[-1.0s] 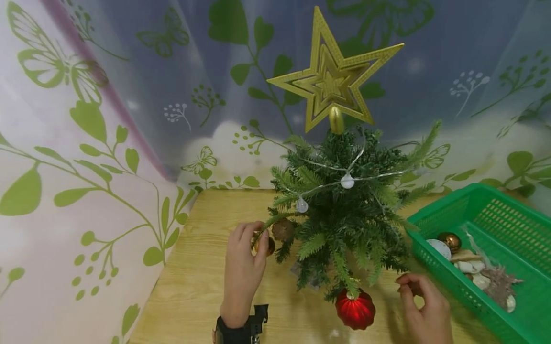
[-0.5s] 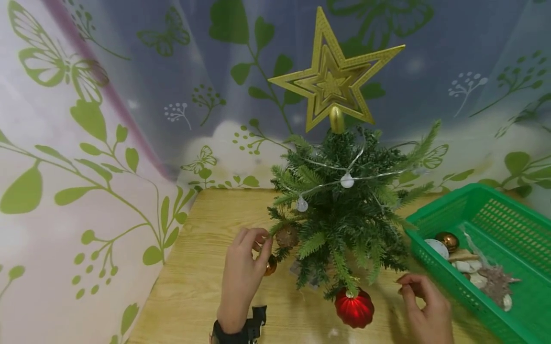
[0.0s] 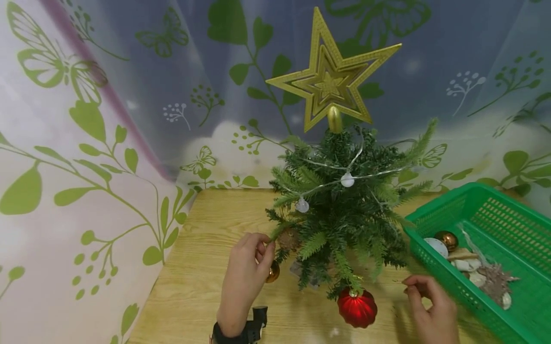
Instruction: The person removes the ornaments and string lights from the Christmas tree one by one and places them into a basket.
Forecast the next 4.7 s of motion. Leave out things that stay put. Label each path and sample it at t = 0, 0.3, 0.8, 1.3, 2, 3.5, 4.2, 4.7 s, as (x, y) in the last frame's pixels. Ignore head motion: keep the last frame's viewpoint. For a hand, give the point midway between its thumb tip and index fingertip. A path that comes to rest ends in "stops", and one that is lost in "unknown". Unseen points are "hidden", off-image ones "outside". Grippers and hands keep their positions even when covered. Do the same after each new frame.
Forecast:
small Christmas tree with gold star: (342, 210) (341, 211) (342, 209) (342, 210) (350, 210) (354, 209) (353, 206) (346, 206)
red ribbed bauble: (357, 309) (357, 309) (357, 309) (357, 309) (357, 309) (395, 263) hidden hidden
left hand: (274, 241) (277, 244) (284, 252) (286, 261) (306, 271) (324, 272) (332, 280) (334, 280)
right hand: (400, 275) (411, 273) (413, 274) (414, 275) (420, 276) (390, 251) (394, 233) (388, 228)

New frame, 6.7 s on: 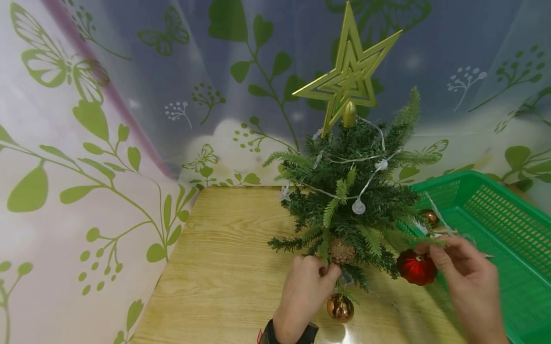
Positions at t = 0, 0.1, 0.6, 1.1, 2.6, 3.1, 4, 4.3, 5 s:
red ribbed bauble: (417, 267) (416, 269) (429, 266) (446, 275) hidden hidden hidden hidden hidden
left hand: (328, 266) (328, 266) (329, 267) (331, 270) (262, 201) (296, 212) (304, 225) (304, 234) (303, 241)
right hand: (420, 241) (424, 238) (435, 237) (442, 227) (444, 241) (436, 242) (429, 242) (431, 239) (435, 238)

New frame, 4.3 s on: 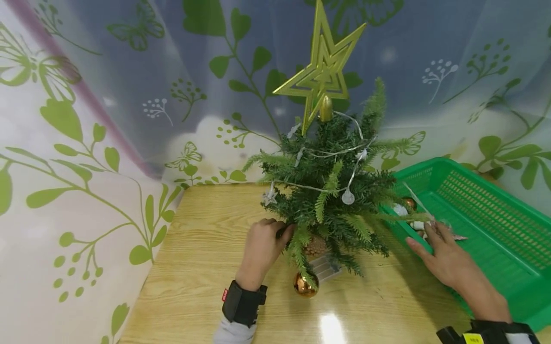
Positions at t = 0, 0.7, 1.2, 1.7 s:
small Christmas tree with gold star: (325, 191) (321, 194) (328, 198) (334, 200)
left hand: (290, 228) (288, 235) (296, 242) (291, 243)

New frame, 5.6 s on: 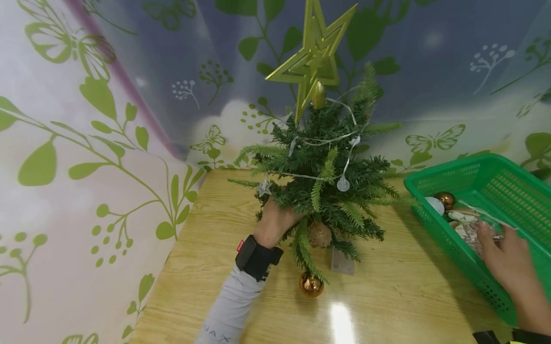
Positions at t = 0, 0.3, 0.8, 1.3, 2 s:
small Christmas tree with gold star: (322, 174) (321, 174) (335, 181) (324, 176) (327, 177)
pink glitter star ornament: (474, 234) (481, 235) (492, 238) hidden hidden

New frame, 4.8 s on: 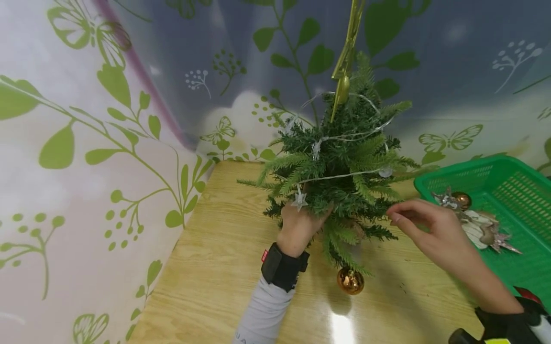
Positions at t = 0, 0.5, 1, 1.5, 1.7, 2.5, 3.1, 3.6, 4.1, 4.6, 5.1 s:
small Christmas tree with gold star: hidden (345, 172) (348, 176) (346, 176) (345, 176) (343, 180) (345, 182) (349, 178) (354, 178) stops
shiny gold bauble: (350, 280) (350, 280) (350, 280) (350, 280) (350, 280) (350, 280) (350, 280) (350, 280) (350, 280) (350, 280) (418, 224)
brown pine cone: (358, 232) (358, 232) (358, 232) (371, 238) (380, 235) (479, 231) hidden hidden hidden hidden (511, 269)
right hand: (384, 213) (370, 209) (370, 204) (377, 216) (387, 216) (490, 222) (513, 250) (496, 252) unknown

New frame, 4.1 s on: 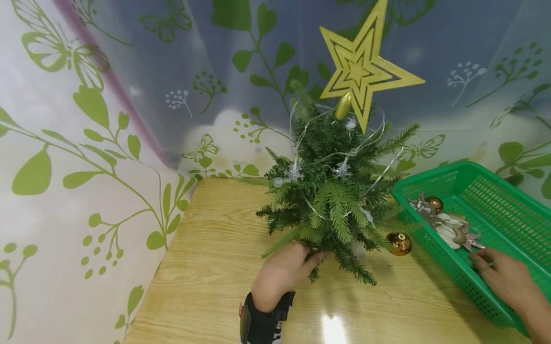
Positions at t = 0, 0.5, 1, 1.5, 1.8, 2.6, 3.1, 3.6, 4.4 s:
shiny gold bauble: (399, 244) (399, 244) (392, 229) (403, 224) (412, 227) (418, 233) (429, 243) (445, 243) (468, 252)
left hand: (314, 261) (330, 275) (332, 276) (331, 277) (331, 278) (329, 277) (328, 276) stops

